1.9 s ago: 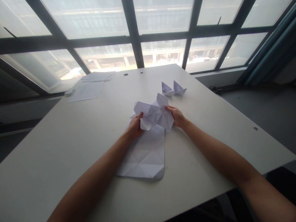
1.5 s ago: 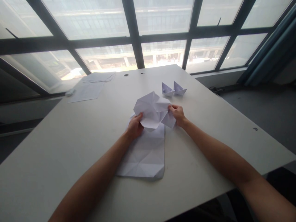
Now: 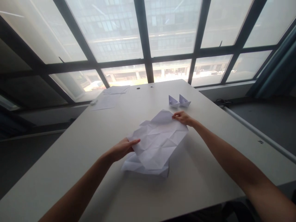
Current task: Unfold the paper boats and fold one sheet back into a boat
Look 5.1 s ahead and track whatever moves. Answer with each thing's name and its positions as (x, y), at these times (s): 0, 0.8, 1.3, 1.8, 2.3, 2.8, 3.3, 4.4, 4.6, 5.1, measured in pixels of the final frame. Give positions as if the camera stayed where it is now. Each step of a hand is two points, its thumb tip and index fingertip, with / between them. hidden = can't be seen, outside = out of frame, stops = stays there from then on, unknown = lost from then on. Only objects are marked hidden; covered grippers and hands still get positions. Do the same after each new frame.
creased white paper sheet: (158, 141) (149, 145) (147, 150) (146, 148) (146, 148) (145, 144) (148, 141) (146, 146) stops
left hand: (141, 142)/(144, 139) (130, 163)/(136, 154) (129, 158)/(131, 148) (136, 154)/(138, 146) (151, 138)/(151, 128) (149, 133)/(149, 125) (159, 124)/(149, 118) (152, 126)/(153, 120) (152, 125)/(153, 119) (156, 129)/(158, 122)
right hand: (172, 117)/(173, 119) (153, 122)/(154, 123) (149, 125)/(151, 125) (150, 125)/(152, 125) (150, 122)/(149, 122) (148, 161)/(146, 144) (143, 165)/(137, 153) (156, 124)/(157, 124) (152, 124)/(154, 123) (158, 121)/(157, 120)

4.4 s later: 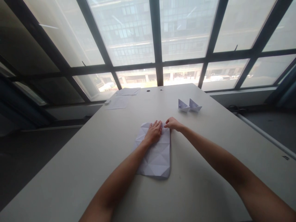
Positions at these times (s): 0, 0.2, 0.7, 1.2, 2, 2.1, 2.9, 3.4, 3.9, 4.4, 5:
creased white paper sheet: (154, 149) (154, 149) (155, 150) (145, 150) (144, 148) (143, 148) (146, 148) stops
white paper boat: (184, 107) (184, 107) (184, 107) (184, 107) (184, 107) (184, 107) (172, 113) (169, 123) stops
left hand: (161, 129)/(162, 122) (161, 128)/(162, 122) (165, 132)/(167, 125) (155, 130)/(158, 124) (153, 125)/(152, 121) (155, 125)/(155, 120) (163, 127)/(165, 123) (160, 124)/(160, 121) (161, 126)/(157, 125) stops
right hand: (165, 127)/(166, 127) (162, 127)/(163, 126) (167, 125)/(167, 123) (151, 165)/(150, 148) (168, 141)/(164, 140) (178, 125)/(175, 122) (181, 118)/(179, 118) (180, 126)/(176, 128) (180, 126)/(175, 128) (179, 127)/(175, 129) (180, 126)/(177, 127)

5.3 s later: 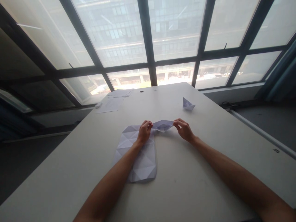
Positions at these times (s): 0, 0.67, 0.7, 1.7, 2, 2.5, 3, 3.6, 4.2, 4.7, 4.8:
left hand: (153, 124)/(154, 126) (148, 121)/(150, 123) (148, 121)/(150, 123) (148, 121)/(150, 124) (150, 121)/(151, 124) (153, 124)/(155, 125) (149, 121)/(149, 124) (149, 121)/(149, 124) (159, 128)/(157, 123) (163, 131)/(164, 131) (164, 132)/(164, 133)
right hand: (175, 124)/(173, 126) (172, 129)/(172, 131) (172, 129)/(172, 131) (171, 131)/(170, 128) (173, 130)/(172, 130) (173, 129)/(173, 128) (173, 126)/(171, 129) (178, 121)/(178, 123) (175, 123)/(175, 126) (172, 128)/(171, 130) (173, 125)/(173, 127)

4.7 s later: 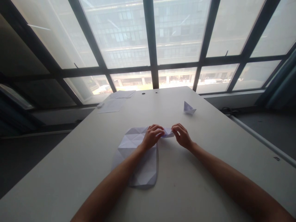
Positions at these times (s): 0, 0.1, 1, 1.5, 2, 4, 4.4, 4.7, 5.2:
white paper boat: (167, 133) (168, 133) (169, 135) (166, 148) (166, 134) (168, 131) (164, 130) (166, 130) (165, 124)
left hand: (164, 134)/(165, 134) (165, 135)/(165, 136) (162, 132)/(162, 125) (166, 142)/(168, 139) (162, 129)/(162, 135) (156, 126)/(158, 126) (156, 125)/(157, 123) (155, 125)/(157, 123) (152, 124)/(153, 123)
right hand: (173, 131)/(172, 133) (175, 129)/(174, 130) (181, 123)/(181, 125) (173, 129)/(173, 131) (175, 129)/(173, 129) unknown

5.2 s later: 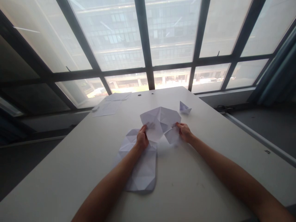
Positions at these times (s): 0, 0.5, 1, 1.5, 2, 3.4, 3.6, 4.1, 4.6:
white paper boat: (161, 125) (164, 126) (166, 124) (165, 124) (166, 139) (131, 164) (132, 164) (135, 161) (136, 161)
left hand: (148, 125)/(150, 124) (156, 128)/(156, 127) (156, 130)/(155, 125) (148, 125)/(149, 124) (146, 133)/(143, 125) (98, 182)/(105, 173) (112, 150)/(118, 145) (145, 155)/(145, 143) (138, 145)/(138, 137)
right hand: (174, 123)/(174, 125) (177, 122)/(179, 128) (180, 121)/(179, 124) (181, 120)/(180, 121) (176, 125)/(174, 127) (134, 135)/(136, 134) (134, 136)/(136, 134) (148, 126)/(150, 126) (141, 156)/(143, 144)

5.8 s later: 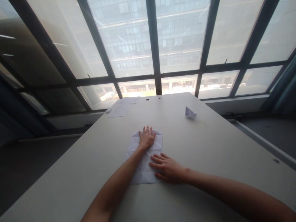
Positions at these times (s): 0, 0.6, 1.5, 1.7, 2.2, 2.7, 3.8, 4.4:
white paper boat: (190, 114) (191, 113) (165, 131) (171, 140) (173, 142) (173, 141) (179, 130) (178, 130)
left hand: (155, 133)/(152, 127) (157, 137)/(157, 130) (162, 127)/(164, 132) (172, 133)/(170, 139) (172, 135)/(172, 134) (171, 133)/(170, 135) (173, 136)/(172, 135) (168, 132)/(169, 133)
right hand: (156, 176)/(149, 165) (194, 117)/(195, 113) (170, 138)/(169, 139) (174, 132)/(172, 128) (174, 133)/(171, 136) (174, 134)/(172, 138) (184, 130)/(183, 124) (184, 130)/(183, 125)

